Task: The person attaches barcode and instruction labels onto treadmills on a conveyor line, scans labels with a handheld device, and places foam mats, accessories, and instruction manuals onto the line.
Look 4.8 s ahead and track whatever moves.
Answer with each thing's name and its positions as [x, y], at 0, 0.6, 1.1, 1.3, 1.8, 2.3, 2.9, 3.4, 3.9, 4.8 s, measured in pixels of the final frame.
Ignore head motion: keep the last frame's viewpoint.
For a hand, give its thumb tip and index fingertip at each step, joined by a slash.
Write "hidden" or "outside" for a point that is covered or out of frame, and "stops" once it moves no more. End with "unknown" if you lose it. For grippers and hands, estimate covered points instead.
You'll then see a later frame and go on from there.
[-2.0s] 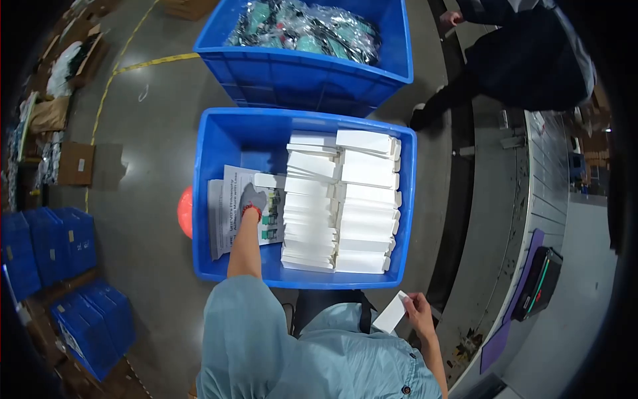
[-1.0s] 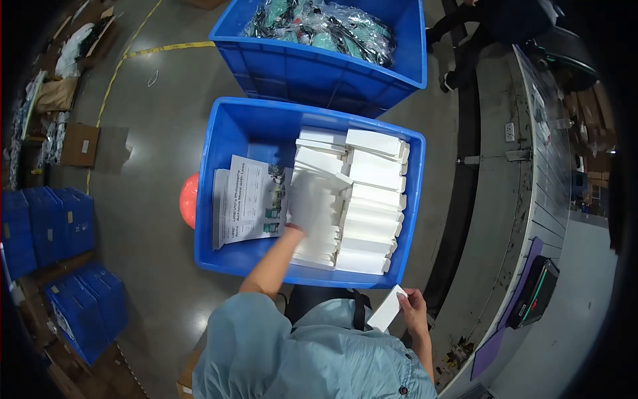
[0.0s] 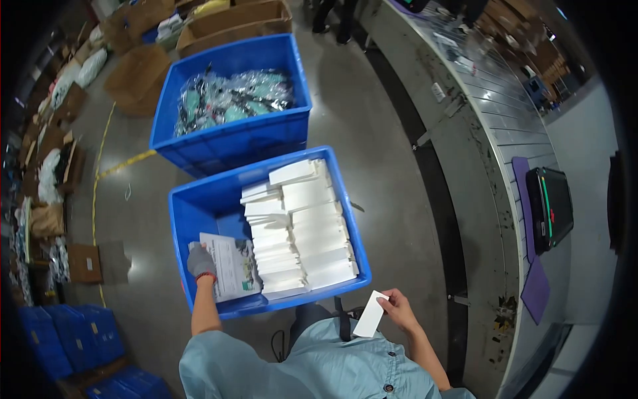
small white box: [371, 314] [404, 311] [305, 259] [388, 259] [464, 335] [455, 372] [519, 307] [532, 318] [542, 327] [548, 216]
printed instruction manual: [229, 266] [223, 261] [248, 314] [304, 276] [465, 298] [503, 300] [533, 258] [543, 266] [552, 281] [552, 281]
purple foam mat: [535, 289] [535, 289] [535, 289] [535, 289] [535, 289] [535, 289] [537, 282] [527, 295] [514, 321] [514, 321]
left hand: [203, 246]/[202, 250] [177, 247]/[174, 247] [195, 297]/[195, 288] [209, 269]/[222, 251] [477, 296]/[469, 282] [504, 295]/[499, 294] [532, 258]/[527, 254] [544, 256]/[537, 256] [550, 266]/[546, 263] [555, 250]/[554, 250]
right hand: [380, 299]/[381, 296] [410, 286]/[403, 284] [285, 260]/[280, 244] [381, 226]/[371, 229] [487, 306]/[476, 307] [459, 358]/[453, 356] [526, 291]/[527, 292] [529, 300]/[532, 296] [543, 317]/[538, 319] [551, 267]/[553, 267]

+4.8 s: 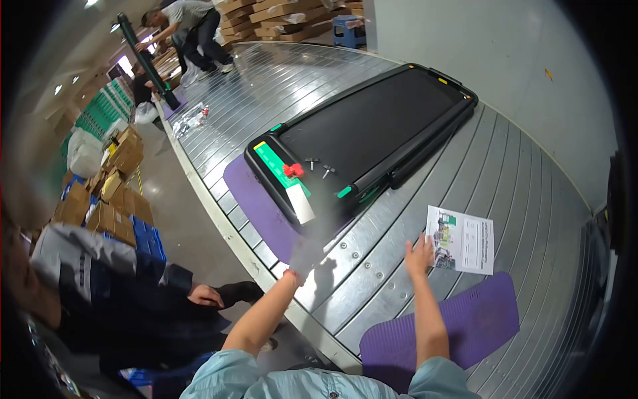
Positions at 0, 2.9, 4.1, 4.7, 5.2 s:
left hand: [315, 247]/[319, 247] [259, 376]/[260, 373] outside unknown
right hand: [407, 243]/[421, 235] [388, 357]/[412, 345] [377, 355]/[403, 342] [380, 344]/[401, 332] [375, 349]/[398, 335]

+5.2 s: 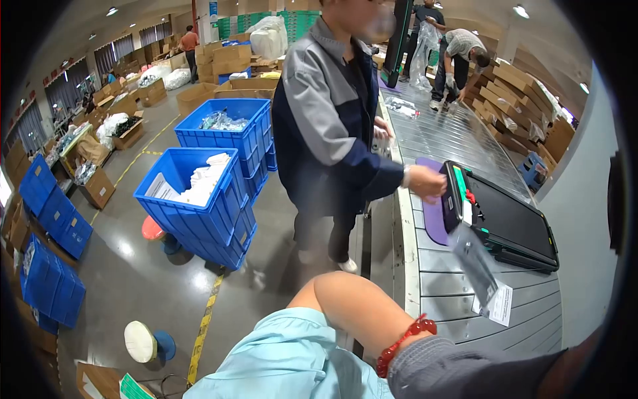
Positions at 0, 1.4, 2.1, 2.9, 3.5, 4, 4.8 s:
left hand: [524, 341]/[539, 356] outside outside outside outside unknown
right hand: [431, 369]/[448, 370] outside outside unknown

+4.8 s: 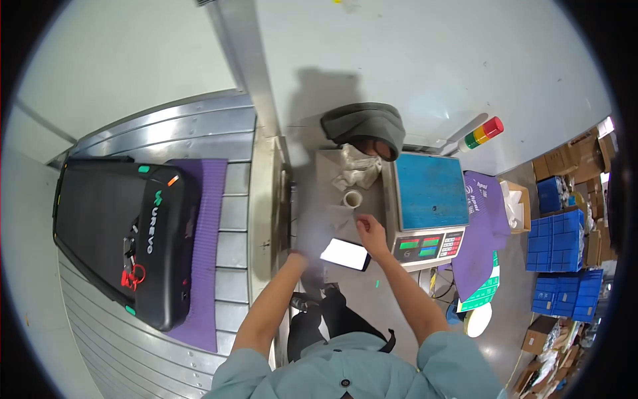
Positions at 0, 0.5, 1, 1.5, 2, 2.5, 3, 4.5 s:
barcode label: hidden hidden [348, 231] [279, 256] [245, 273] [249, 276] [265, 281] [241, 232]
handheld phone scanner: [345, 254] [345, 254] [345, 254] [338, 239] [325, 269] [334, 265] [339, 229] [348, 214]
label roll with white backing strip: [351, 201] [342, 200] [347, 197] [332, 206] stops
left hand: [334, 226]/[328, 214] [352, 216]/[351, 210] [338, 230]/[340, 221] [270, 263]/[277, 263] [233, 288]/[239, 279] [237, 291]/[243, 281] [245, 296]/[260, 289] [182, 255]/[160, 252]
right hand: [357, 225]/[358, 220] [355, 214]/[358, 208] [357, 228]/[351, 224] [346, 256]/[348, 228] [336, 287]/[331, 258] [344, 284]/[342, 256] [346, 247]/[347, 224] [244, 222]/[245, 219]

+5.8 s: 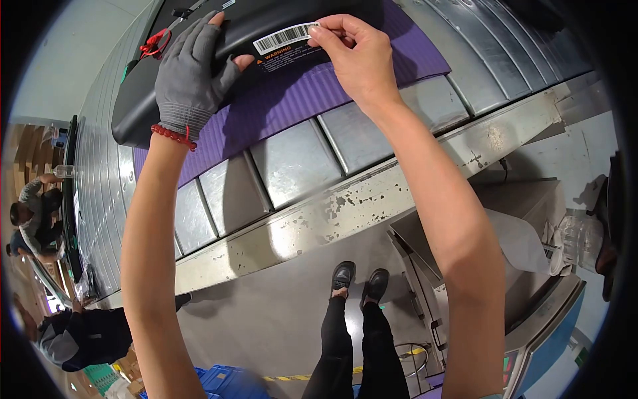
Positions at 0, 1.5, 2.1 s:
left hand: [245, 54]/[223, 15] [384, 103]/[393, 52] outside/[418, 388]
right hand: [317, 30]/[316, 31] [338, 342]/[341, 338] outside

